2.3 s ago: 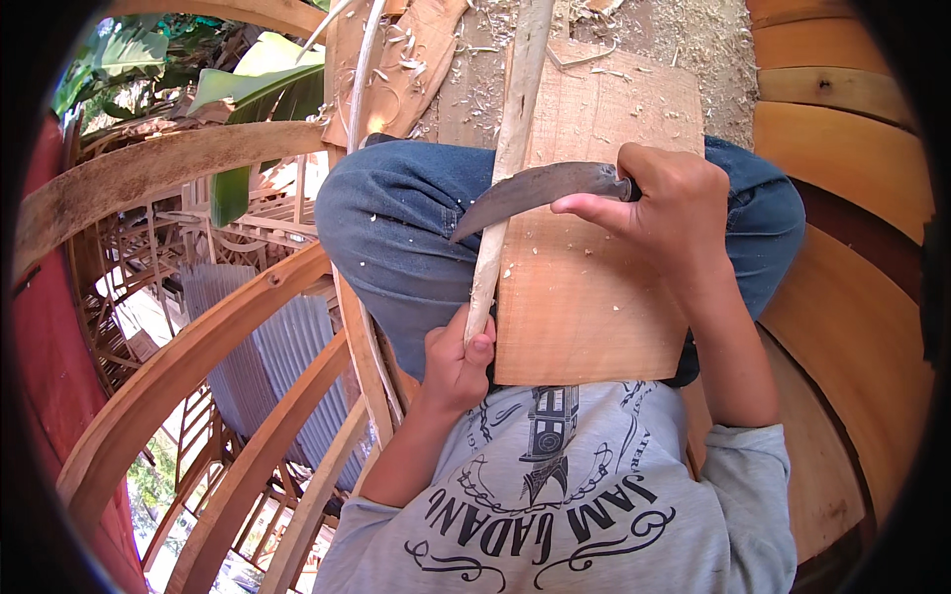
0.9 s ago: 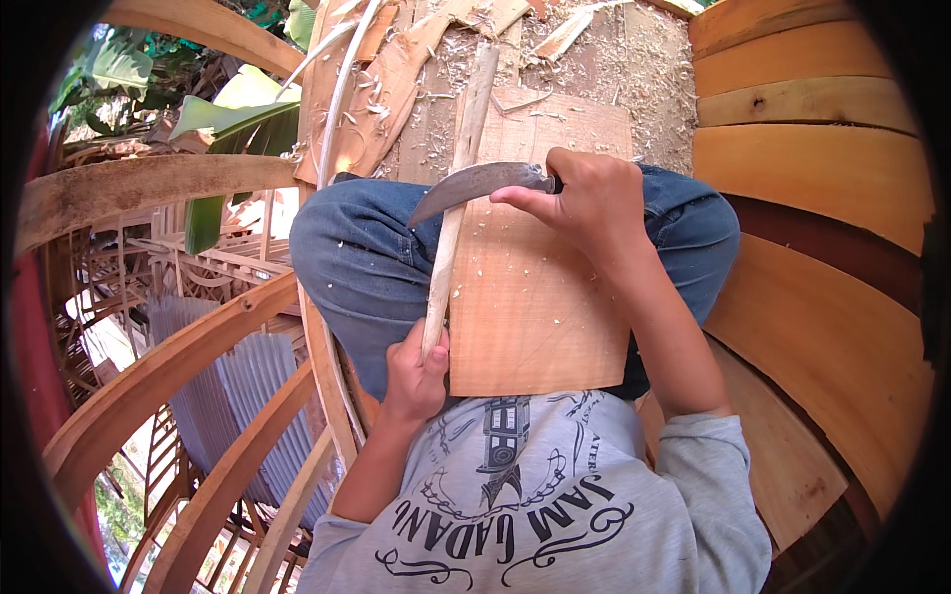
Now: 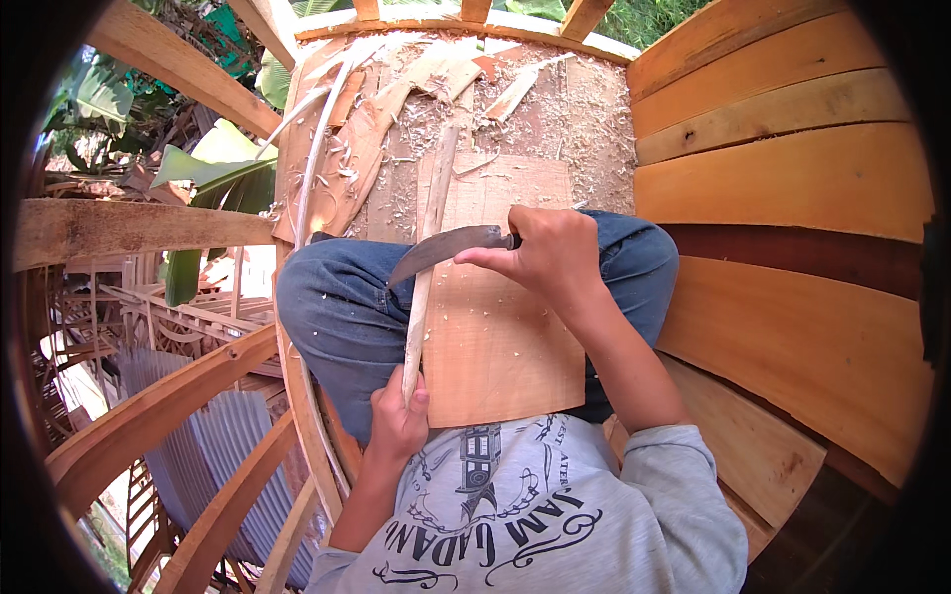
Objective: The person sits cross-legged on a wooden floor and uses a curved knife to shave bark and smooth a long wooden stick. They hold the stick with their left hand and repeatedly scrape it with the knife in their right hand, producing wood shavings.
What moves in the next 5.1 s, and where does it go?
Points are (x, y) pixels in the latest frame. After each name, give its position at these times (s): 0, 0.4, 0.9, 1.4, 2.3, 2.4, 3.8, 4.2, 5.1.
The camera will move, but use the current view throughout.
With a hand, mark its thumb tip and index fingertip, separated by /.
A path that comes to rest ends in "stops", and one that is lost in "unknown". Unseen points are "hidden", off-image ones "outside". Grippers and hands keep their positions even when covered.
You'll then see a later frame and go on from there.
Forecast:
long pale wooden stick: (428, 260) (444, 259) (446, 259) (438, 254) (467, 283) (467, 287) (477, 279) stops
curved knife: (461, 241) (603, 125) (472, 243) (468, 285) (561, 200) (547, 223) (588, 208) (518, 262) (547, 225)
left hand: (428, 389)/(423, 392) (432, 389)/(425, 392) (432, 380)/(426, 386) (419, 378)/(422, 389) (406, 377)/(382, 379) (407, 376)/(383, 379) (405, 374)/(379, 381) stops
right hand: (464, 261)/(532, 245) (587, 148)/(609, 186) (479, 238)/(540, 238) (496, 296)/(529, 298) (575, 268)/(559, 241) (572, 278)/(559, 258) (599, 258)/(574, 248) (541, 306)/(535, 280) (555, 276)/(549, 255)

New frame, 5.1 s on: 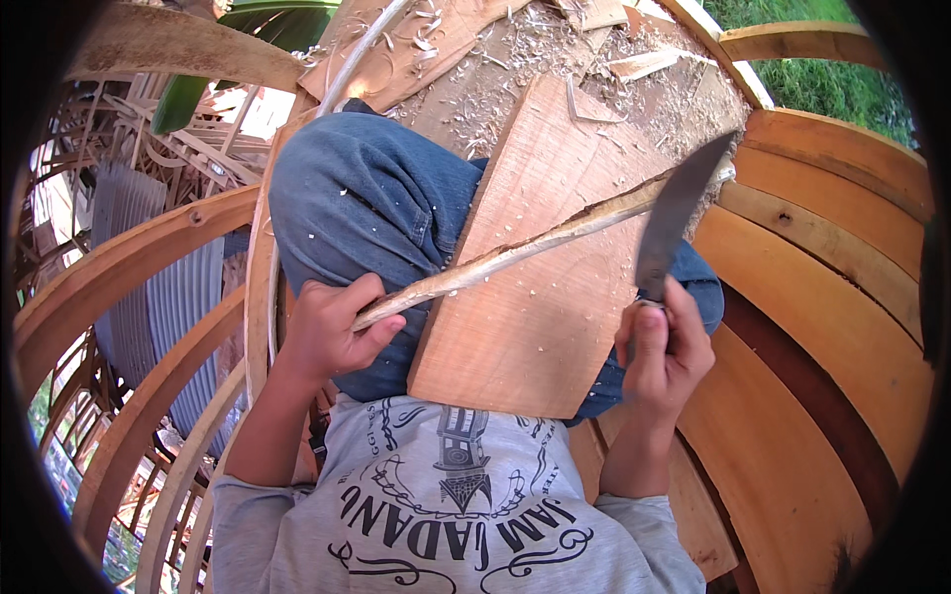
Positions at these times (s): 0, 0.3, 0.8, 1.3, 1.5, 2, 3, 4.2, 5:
long pale wooden stick: (544, 242) (544, 241) (538, 232) (514, 223) (539, 225) (529, 229) (524, 214) (430, 246) (612, 353)
curved knife: (661, 245) (690, 258) (696, 258) (549, 260) (727, 257) (616, 236) (635, 225) (579, 260) (724, 319)
left hand: (406, 318)/(371, 315) (408, 317)/(371, 316) (406, 313)/(372, 313) (403, 306)/(370, 309) (401, 310)/(370, 313) (396, 307)/(371, 312) (399, 300)/(377, 305) (440, 315)/(421, 316) (511, 459)/(516, 427)
right hand: (642, 307)/(643, 276) (660, 322)/(645, 293) (652, 319)/(658, 292) (578, 314)/(585, 286) (637, 302)/(643, 275) (609, 298)/(612, 263) (609, 292)/(605, 264) (560, 329)/(570, 290) (680, 318)/(693, 319)

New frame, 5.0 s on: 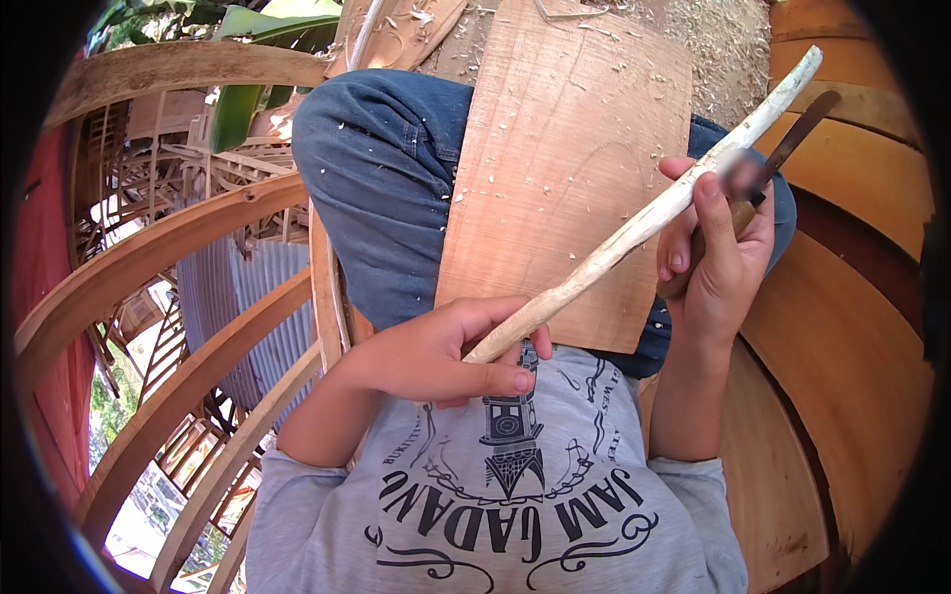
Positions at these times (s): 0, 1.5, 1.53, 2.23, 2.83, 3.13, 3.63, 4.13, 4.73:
long pale wooden stick: (639, 230) (634, 157) (635, 154) (627, 149) (609, 156) (611, 174) (585, 154) (617, 156) (619, 146)
curved knife: (770, 166) (616, 200) (619, 196) (636, 180) (604, 202) (680, 143) (648, 126) (664, 124) (577, 217)
left hand: (533, 380)/(549, 348) (500, 288)/(492, 279) (501, 288)/(492, 280) (505, 288)/(492, 284) (502, 282)/(493, 294) (505, 294)/(499, 298) (489, 282)/(481, 282) (495, 275)/(487, 283) (501, 278)/(487, 292)
right hand: (710, 170)/(734, 179) (631, 221)/(699, 247) (643, 211)/(707, 242) (641, 203)/(712, 234) (614, 220)/(683, 243) (666, 167)/(727, 205) (640, 179)/(686, 209) (649, 180)/(680, 207) (630, 207)/(667, 221)

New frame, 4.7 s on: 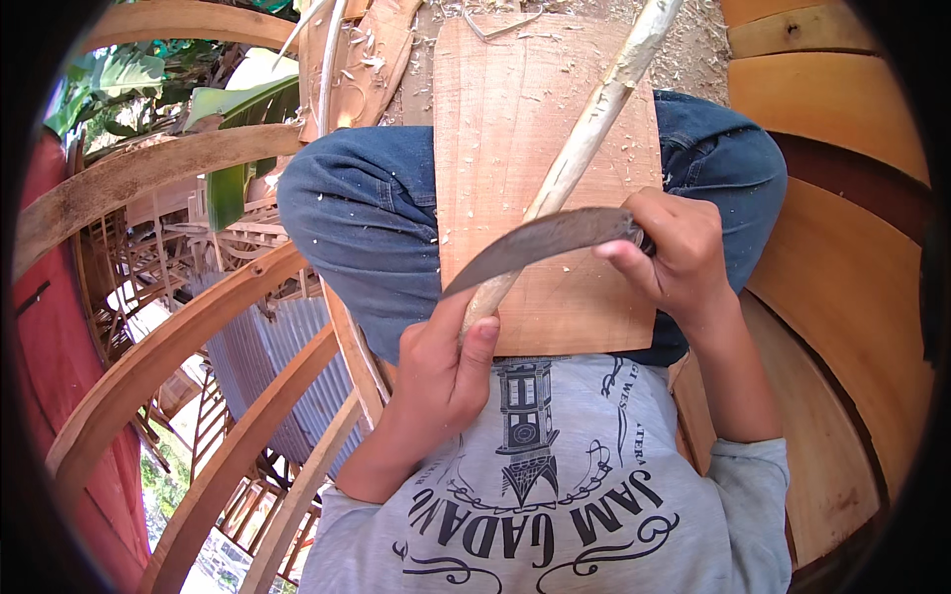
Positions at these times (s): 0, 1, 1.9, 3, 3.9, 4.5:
long pale wooden stick: (576, 154) (595, 114) (573, 130) (596, 113) (595, 143) (607, 141)
curved knife: (553, 235) (554, 233) (624, 100) (552, 227) (634, 121) (554, 248)
left hand: (489, 315)/(486, 326) (484, 314)/(482, 314) (474, 317)/(474, 320) (492, 308)/(492, 314) (489, 321)/(487, 330) (501, 336)/(500, 345)
right hand: (600, 213)/(645, 213) (597, 219)/(630, 208) (610, 193)/(633, 196) (602, 208)/(640, 204) (622, 188)/(635, 206) (614, 223)/(631, 222)

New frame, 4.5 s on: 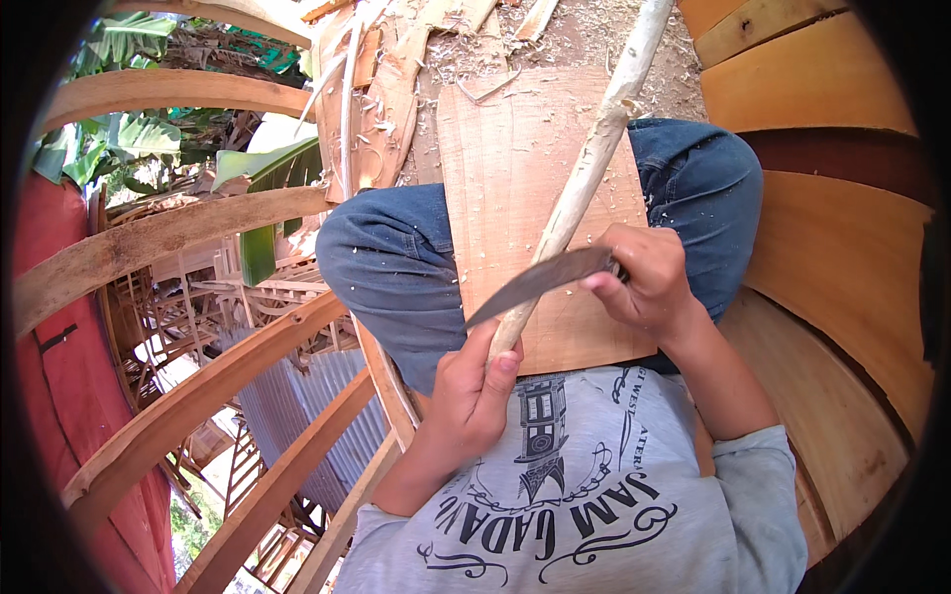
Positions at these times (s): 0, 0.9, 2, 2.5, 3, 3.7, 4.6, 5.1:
long pale wooden stick: (582, 178) (572, 176) (604, 189) (623, 183) (610, 192) (627, 166) (618, 158) (615, 141)
curved knife: (550, 273) (554, 276) (692, 138) (614, 217) (551, 304) (566, 271) (647, 135) (593, 205)
left hand: (512, 350)/(515, 361) (498, 336)/(500, 333) (504, 342)/(503, 343) (512, 349)/(509, 337) (506, 345)/(506, 340) (513, 335)/(509, 322) (508, 322)/(504, 309) (506, 311)/(503, 303)
right hand: (594, 245)/(615, 243) (609, 222)/(626, 219) (641, 212)/(667, 231) (627, 237)/(654, 241) (621, 236)/(628, 229) (623, 232)/(626, 213) (625, 202)/(642, 221) (618, 201)/(629, 208)

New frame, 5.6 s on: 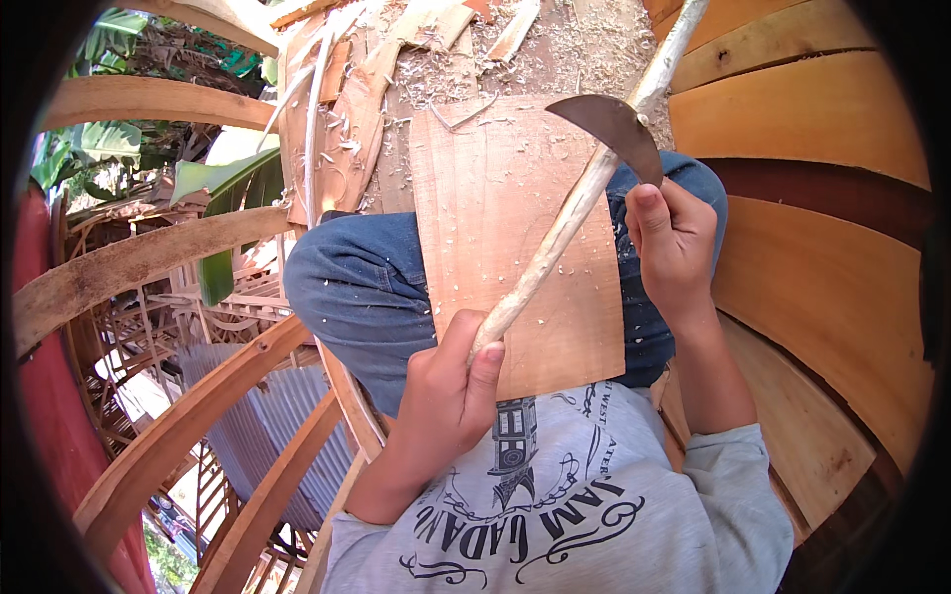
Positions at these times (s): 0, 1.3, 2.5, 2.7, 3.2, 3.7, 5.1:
long pale wooden stick: (594, 178) (537, 197) (569, 187) (539, 175) (558, 195) (565, 180) (549, 184)
curved knife: (620, 129) (582, 177) (599, 160) (547, 241) (597, 189) (544, 234) (519, 277)
left hand: (493, 341)/(491, 343) (455, 371)/(465, 371) (471, 358)/(472, 366) (466, 365)/(472, 376) (456, 374)/(460, 376) (466, 367)/(470, 366) (467, 363)/(473, 367)
right hand: (623, 191)/(615, 209) (599, 264)/(611, 268) (586, 254)/(602, 248) (565, 289)/(593, 283) (566, 302)/(579, 291) (574, 276)/(591, 277) (579, 289)/(593, 281)

